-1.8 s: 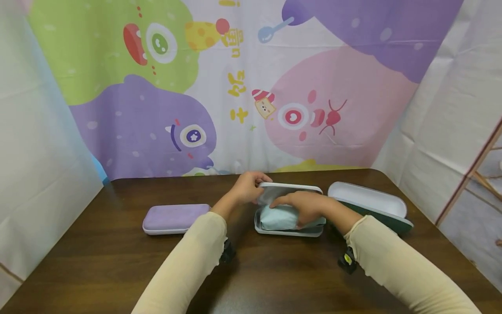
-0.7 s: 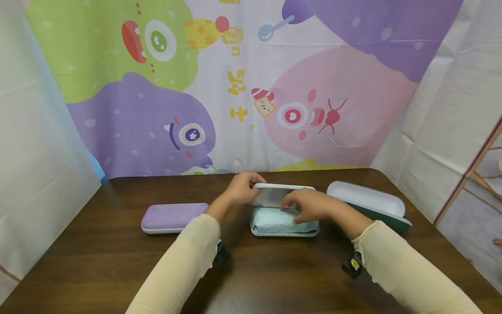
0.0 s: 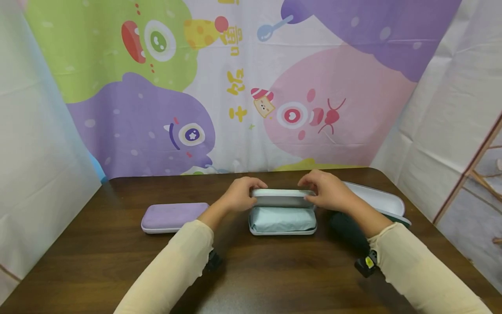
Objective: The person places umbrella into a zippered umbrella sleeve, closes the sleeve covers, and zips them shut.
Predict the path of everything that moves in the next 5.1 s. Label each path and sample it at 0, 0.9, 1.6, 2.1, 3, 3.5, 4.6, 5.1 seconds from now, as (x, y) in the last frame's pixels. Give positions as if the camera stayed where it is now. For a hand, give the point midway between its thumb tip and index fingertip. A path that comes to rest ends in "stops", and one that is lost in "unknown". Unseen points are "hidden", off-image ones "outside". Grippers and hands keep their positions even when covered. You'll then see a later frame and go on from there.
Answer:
mint green zippered case: (282, 211) (283, 219) (282, 219) (284, 220) (285, 216) (268, 196) (273, 196) (275, 200)
left hand: (258, 192) (255, 215) (262, 209) (263, 213) (266, 204) (248, 189) (251, 190) (258, 202)
right hand: (298, 191) (300, 218) (302, 220) (307, 209) (310, 204) (311, 193) (293, 182) (296, 180)

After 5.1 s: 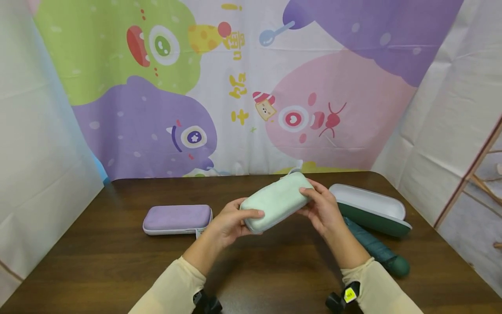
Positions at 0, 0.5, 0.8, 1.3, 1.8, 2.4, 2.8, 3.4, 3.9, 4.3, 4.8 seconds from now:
mint green zippered case: (276, 202) (273, 194) (277, 194) (283, 192) (277, 188) (280, 193) (273, 198) (272, 204) (268, 209) (265, 210) (263, 210)
left hand: (259, 203) (258, 198) (261, 196) (264, 192) (260, 196) (259, 192) (259, 188) (254, 182) (253, 185) (251, 187) (249, 187)
right hand: (297, 182) (286, 189) (286, 187) (291, 184) (289, 183) (286, 188) (284, 192) (284, 194) (287, 192) (277, 200) (276, 197)

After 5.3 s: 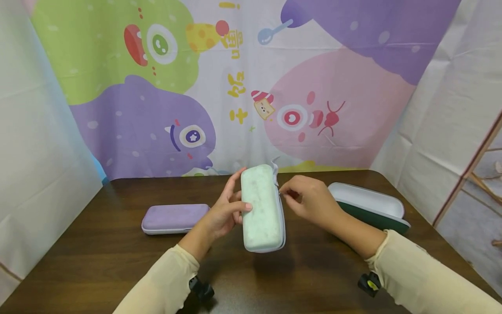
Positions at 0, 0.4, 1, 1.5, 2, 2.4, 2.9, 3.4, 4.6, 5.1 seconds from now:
mint green zippered case: (263, 208) (262, 206) (256, 198) (256, 199) (250, 195) (249, 191) (250, 188) (258, 186) (264, 185) (264, 187)
left hand: (246, 185) (245, 185) (237, 180) (237, 181) (230, 179) (229, 180) (230, 182) (222, 178) (234, 185) (233, 187)
right hand: (279, 192) (278, 196) (278, 202) (279, 205) (279, 213) (280, 210) (275, 211) (290, 201) (303, 188) (305, 192)

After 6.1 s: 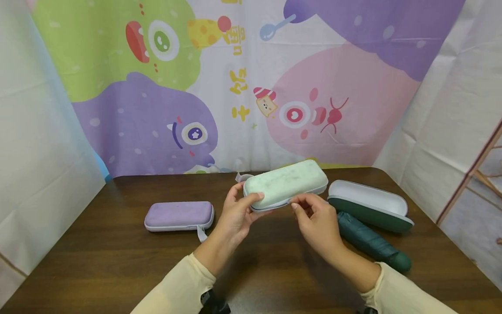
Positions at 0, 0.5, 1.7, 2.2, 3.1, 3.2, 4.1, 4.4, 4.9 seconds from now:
mint green zippered case: (285, 185) (279, 189) (273, 214) (270, 217) (256, 198) (254, 196) (251, 191) (258, 192) (263, 196)
left hand: (254, 187) (263, 195) (255, 189) (254, 187) (236, 177) (234, 176) (228, 177) (227, 181) (234, 183)
right hand: (288, 201) (291, 198) (290, 207) (286, 208) (288, 207) (288, 207) (288, 205) (297, 194) (305, 189)

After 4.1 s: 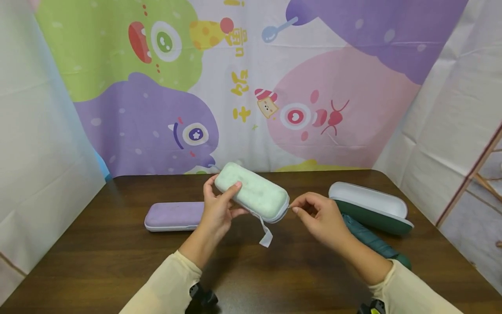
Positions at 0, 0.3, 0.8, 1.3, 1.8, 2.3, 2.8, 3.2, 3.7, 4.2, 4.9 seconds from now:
mint green zippered case: (252, 192) (259, 193) (263, 197) (262, 190) (262, 188) (263, 191) (259, 193) (259, 200) (263, 213) (263, 215) (263, 219)
left hand: (229, 178) (228, 181) (235, 184) (233, 183) (233, 184) (234, 186) (231, 186) (236, 189) (241, 197) (241, 200) (242, 205)
right hand: (288, 206) (298, 195) (305, 190) (303, 198) (296, 202) (295, 205) (304, 202) (306, 212) (314, 217) (321, 217) (335, 218)

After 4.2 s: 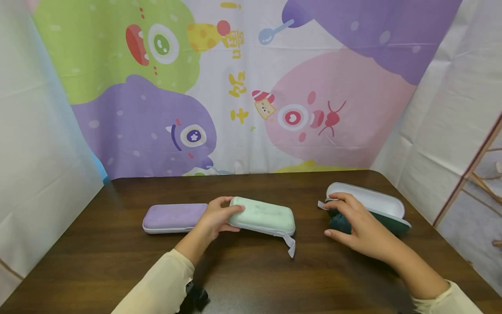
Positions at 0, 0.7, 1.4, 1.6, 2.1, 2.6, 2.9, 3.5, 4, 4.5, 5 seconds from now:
left hand: (239, 201) (240, 206) (269, 208) (278, 208) (302, 203) (317, 189) (317, 182) (316, 185) (323, 190) (332, 198) (324, 196)
right hand: (319, 218) (333, 218) (346, 224) (349, 228) (347, 229) (349, 233) (346, 231) (345, 229) (344, 232) (343, 234) (349, 232)

